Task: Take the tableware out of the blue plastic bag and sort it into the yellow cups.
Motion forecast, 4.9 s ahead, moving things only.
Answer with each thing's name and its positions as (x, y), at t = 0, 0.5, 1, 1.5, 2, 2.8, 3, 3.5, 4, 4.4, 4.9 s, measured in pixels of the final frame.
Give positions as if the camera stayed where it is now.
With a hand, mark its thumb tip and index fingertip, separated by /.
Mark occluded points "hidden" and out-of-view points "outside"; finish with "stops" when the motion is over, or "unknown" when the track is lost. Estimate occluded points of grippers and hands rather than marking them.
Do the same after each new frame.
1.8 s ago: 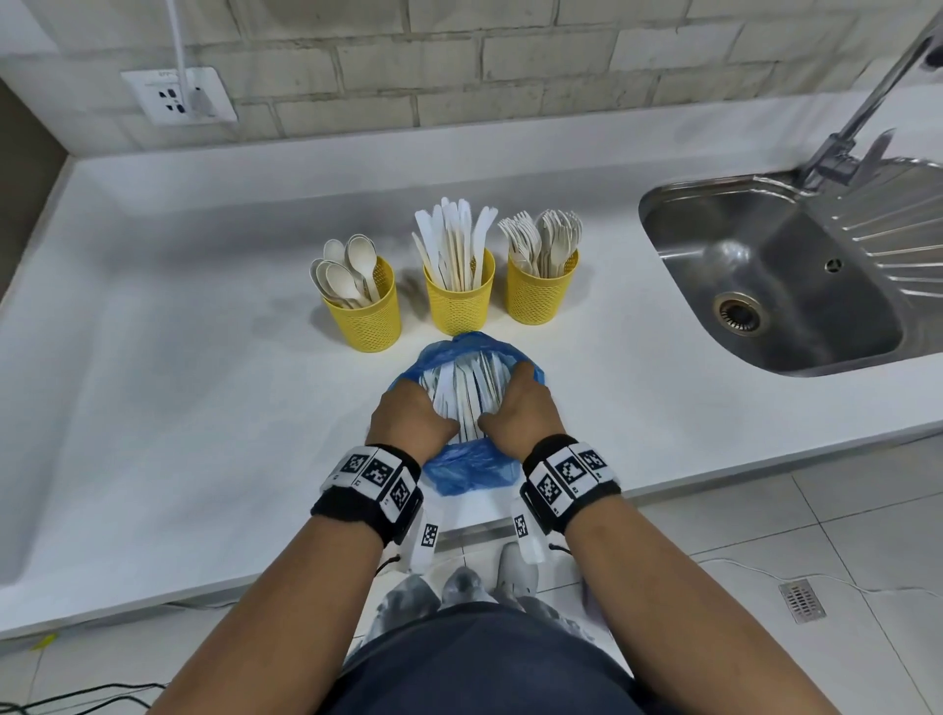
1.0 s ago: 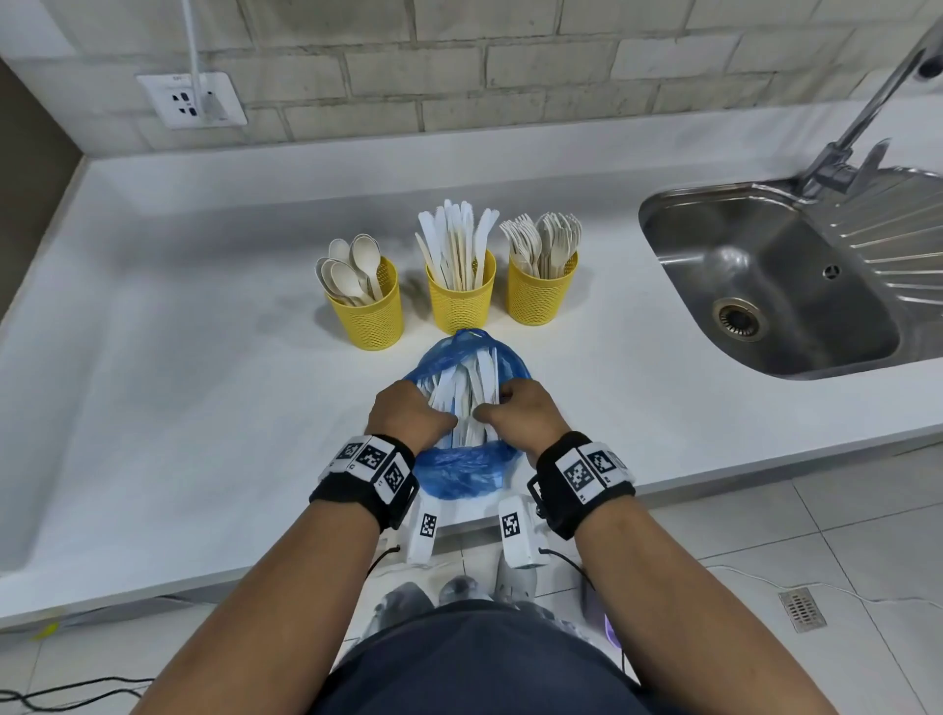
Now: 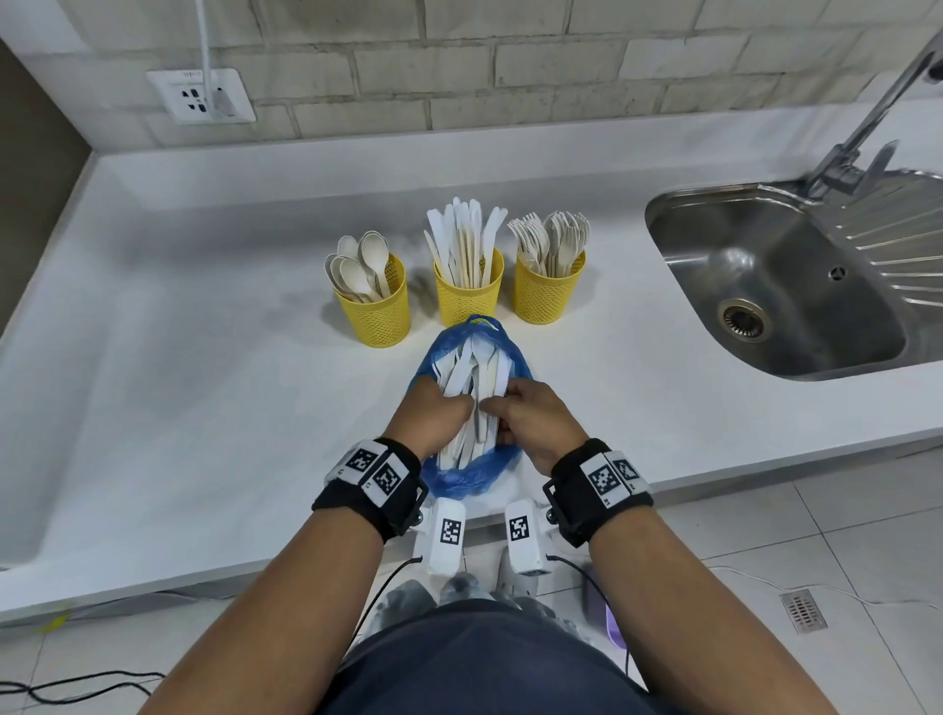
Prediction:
bunch of mixed white plastic cutlery: (473, 392) (472, 382) (468, 376) (468, 378) (475, 376) (482, 371) (475, 367) (460, 349) (433, 276) (451, 285) (454, 259)
left hand: (464, 404)/(470, 394) (484, 420)/(464, 389) (496, 415)/(459, 384) (472, 413)/(464, 390) (480, 417)/(475, 390) (502, 405)/(494, 375) (505, 398)/(491, 388) (495, 364)/(488, 366) (487, 274)/(481, 264) (499, 300)/(497, 289) (481, 281)/(498, 286)
right hand: (479, 407)/(480, 401) (479, 396)/(493, 403) (483, 390)/(480, 404) (495, 378)/(500, 362) (501, 374)/(496, 355) (506, 311)/(489, 307) (496, 311)/(470, 311) (515, 281)/(491, 271) (472, 327)/(427, 343) (478, 300)/(434, 302) (503, 265)/(490, 278)

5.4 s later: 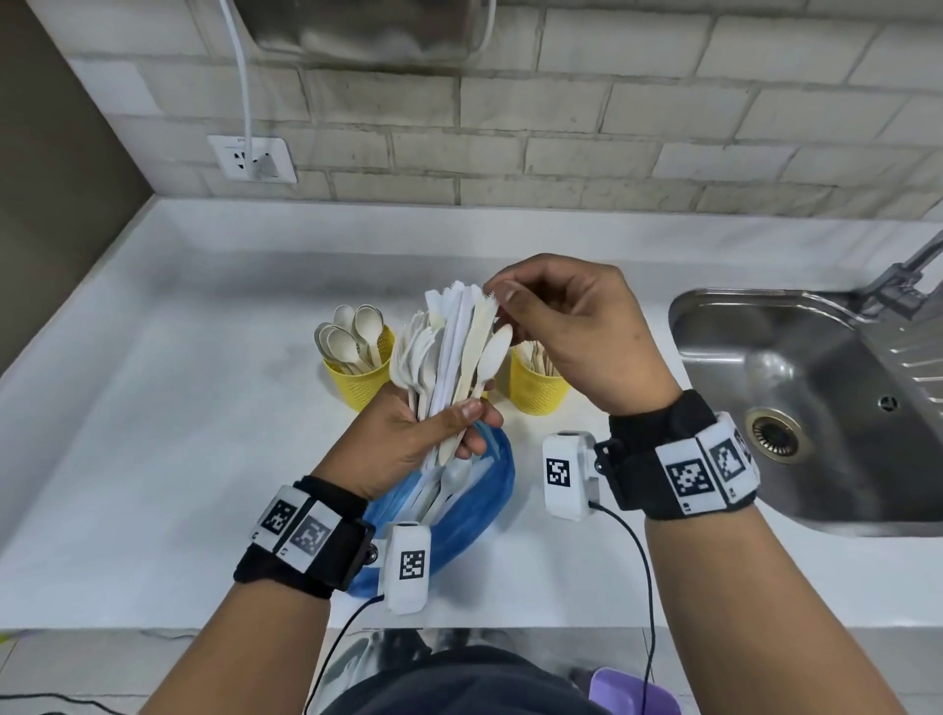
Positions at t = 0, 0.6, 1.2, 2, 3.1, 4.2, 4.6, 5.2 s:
bunch of mixed white plastic cutlery: (445, 369) (424, 365) (389, 370) (379, 348) (373, 348) stops
bunch of white plastic knives: hidden (504, 272) (557, 271) (465, 288) (554, 271) (448, 259) (462, 254) (471, 259)
left hand: (473, 399)/(485, 392) (451, 400)/(466, 394) (411, 399)/(429, 396) (396, 382)/(415, 384) (393, 374)/(414, 368) (388, 375)/(407, 370) (389, 382)/(406, 374) (393, 385)/(412, 375)
right hand: (509, 288)/(493, 293) (522, 252)/(499, 276) (546, 247)/(539, 230) (429, 272)/(433, 281) (591, 240)/(573, 238) (401, 274)/(395, 265) (429, 260)/(428, 265) (429, 261)/(437, 283)

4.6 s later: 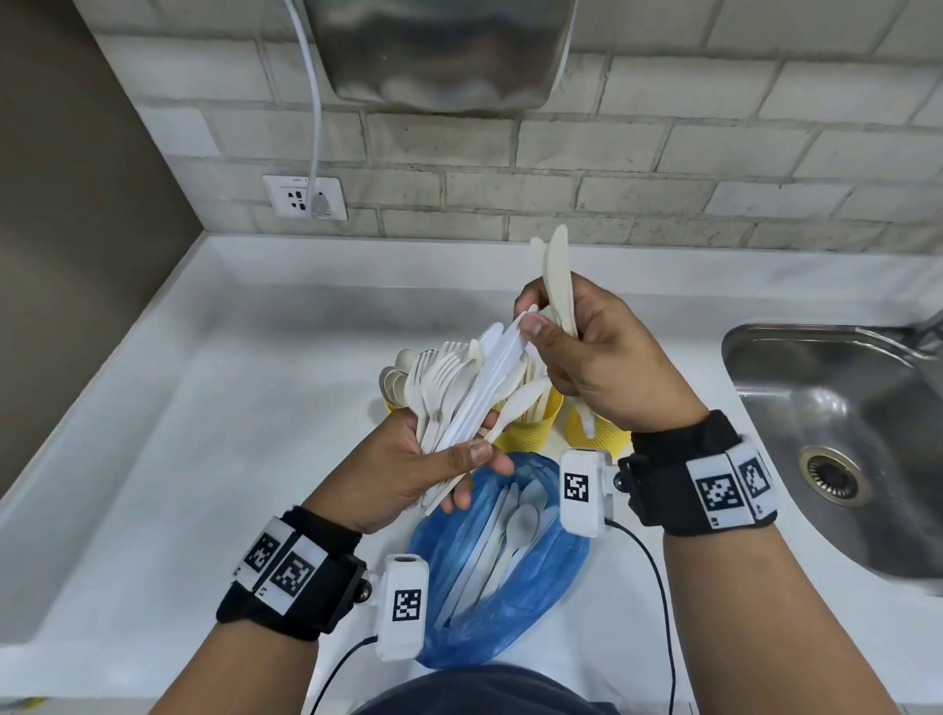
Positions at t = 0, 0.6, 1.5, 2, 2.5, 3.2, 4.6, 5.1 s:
bunch of white plastic knives: (563, 310) (573, 314) (581, 315) (600, 322) (666, 324) (612, 309) (576, 306) (624, 292)
left hand: (484, 442)/(495, 431) (489, 446)/(503, 433) (486, 435)/(500, 423) (490, 434)/(502, 428) (481, 417)/(495, 435) (473, 408)/(496, 415) (483, 438)/(498, 433) (479, 433)/(500, 427)
right hand: (527, 314)/(525, 320) (529, 317)/(530, 337) (566, 294)/(563, 309) (637, 286)/(627, 295) (685, 263)/(667, 306) (538, 304)/(560, 348) (511, 342)/(526, 362) (585, 272)/(579, 293)

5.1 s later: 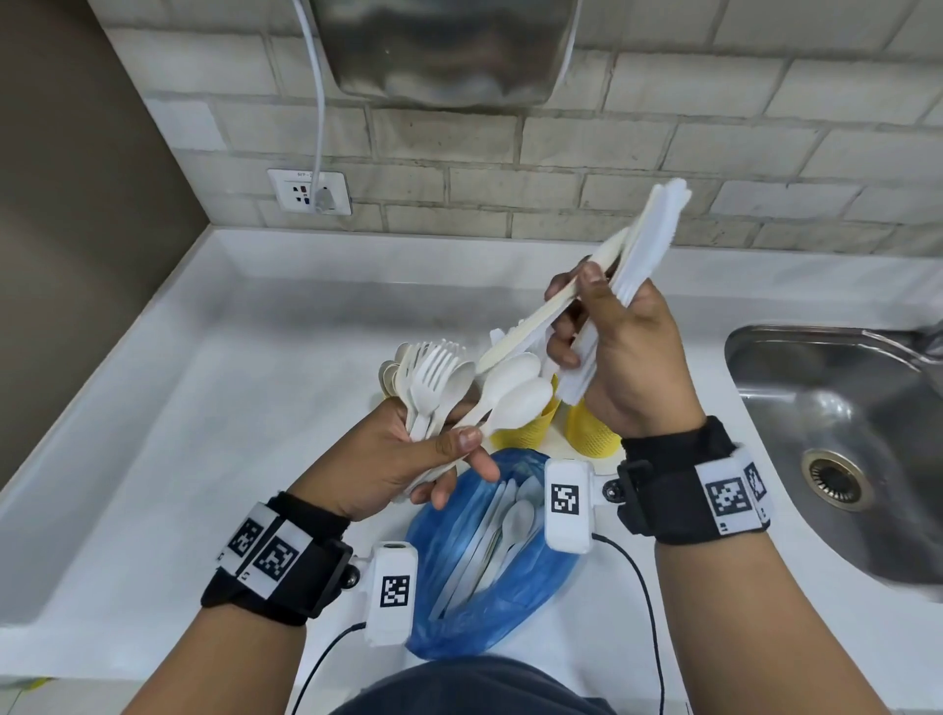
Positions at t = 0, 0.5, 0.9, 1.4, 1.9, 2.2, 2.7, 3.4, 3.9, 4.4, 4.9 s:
bunch of mixed white plastic cutlery: (449, 407) (444, 394) (428, 375) (411, 367) (427, 367) (428, 365) (428, 365) (425, 370) (430, 368) (438, 378) (441, 379)
bunch of white plastic knives: (619, 288) (692, 310) (616, 302) (587, 325) (550, 343) (532, 356) (529, 356) stops
left hand: (473, 426)/(495, 421) (482, 410)/(481, 433) (465, 373)/(492, 393) (444, 362)/(475, 369) (458, 369)/(488, 376) (460, 372)/(491, 379) (458, 372)/(489, 381) (454, 373)/(487, 380) (460, 374)/(494, 380) (468, 393)/(471, 442) (469, 394)/(471, 433)
right hand: (582, 268)/(576, 288) (686, 275)/(687, 283) (527, 286)/(533, 347) (545, 309)/(528, 355) (522, 336)/(548, 381) (506, 356)/(533, 392) (508, 356)/(529, 333) (523, 391)/(525, 368) (520, 407)/(516, 406) (458, 348)/(456, 326) (474, 344)/(478, 350)

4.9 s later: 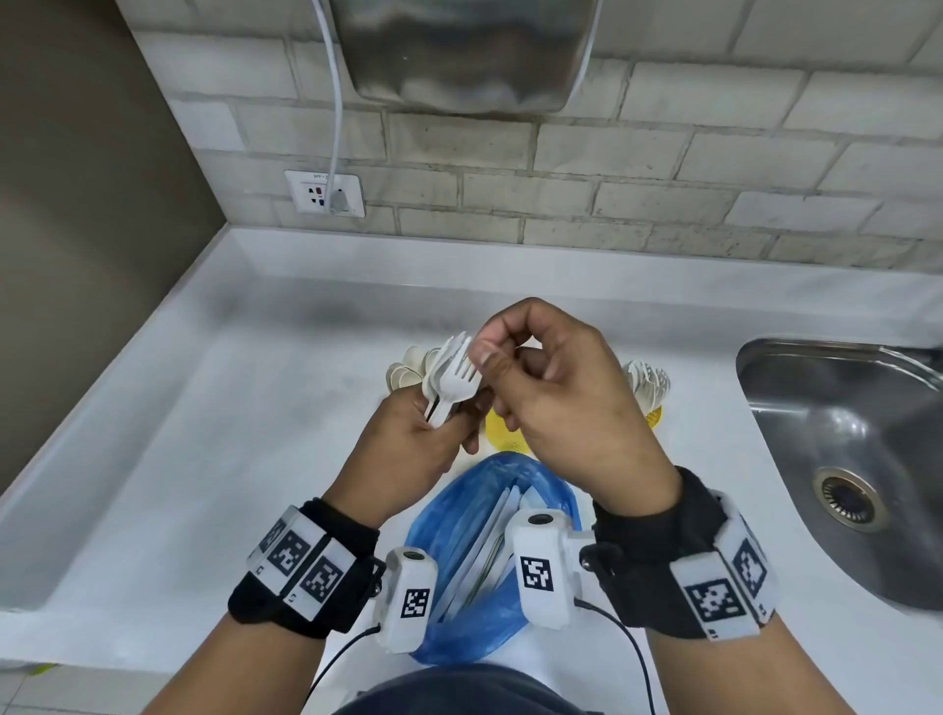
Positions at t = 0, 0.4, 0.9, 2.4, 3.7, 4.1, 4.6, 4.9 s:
bunch of mixed white plastic cutlery: (448, 383) (449, 379) (461, 376) (445, 355) (462, 360) (473, 367) (479, 374) (462, 369)
bunch of white plastic forks: (458, 374) (493, 353) (722, 259) (562, 345) (538, 350) (588, 355) (626, 347) (686, 337)
left hand: (476, 399)/(476, 438) (482, 390)/(485, 418) (484, 391)/(499, 406) (430, 385)/(423, 380) (436, 396)/(441, 365) (437, 403)/(446, 374) (447, 411)/(458, 370) (473, 387)/(496, 388)
right hand: (481, 350)/(485, 356) (481, 358)/(477, 352) (722, 245)/(714, 246) (531, 321)/(530, 354) (482, 350)/(486, 377) (539, 330)/(554, 356) (604, 294)/(593, 310) (713, 285)/(677, 303)

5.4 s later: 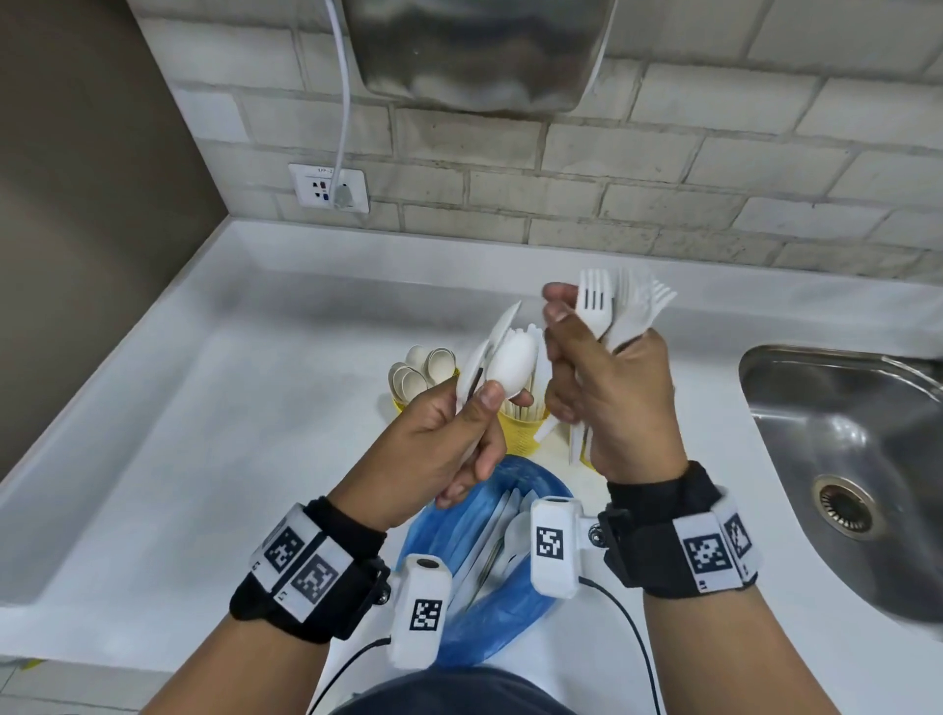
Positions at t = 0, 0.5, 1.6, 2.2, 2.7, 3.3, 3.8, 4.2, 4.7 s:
bunch of mixed white plastic cutlery: (491, 369) (471, 378) (465, 391) (442, 351) (432, 365) (433, 380) stops
bunch of white plastic forks: (604, 336) (557, 342) (530, 351) (604, 361) (603, 363) (609, 361) (596, 363) (559, 385) (581, 409)
left hand: (495, 384)/(520, 423) (508, 385)/(513, 418) (481, 409)/(463, 422) (456, 380)/(445, 306) (432, 380)/(433, 365) (462, 417)/(418, 318) (547, 417)/(530, 394) (526, 461)/(532, 463) (553, 453)/(556, 446)
right hand: (555, 308)/(550, 298) (506, 344)/(498, 340) (476, 366)/(485, 346) (556, 341)/(555, 354) (552, 343)/(552, 360) (559, 345)/(559, 359) (567, 321)/(538, 369) (533, 344)/(530, 404) (543, 392)/(546, 398)

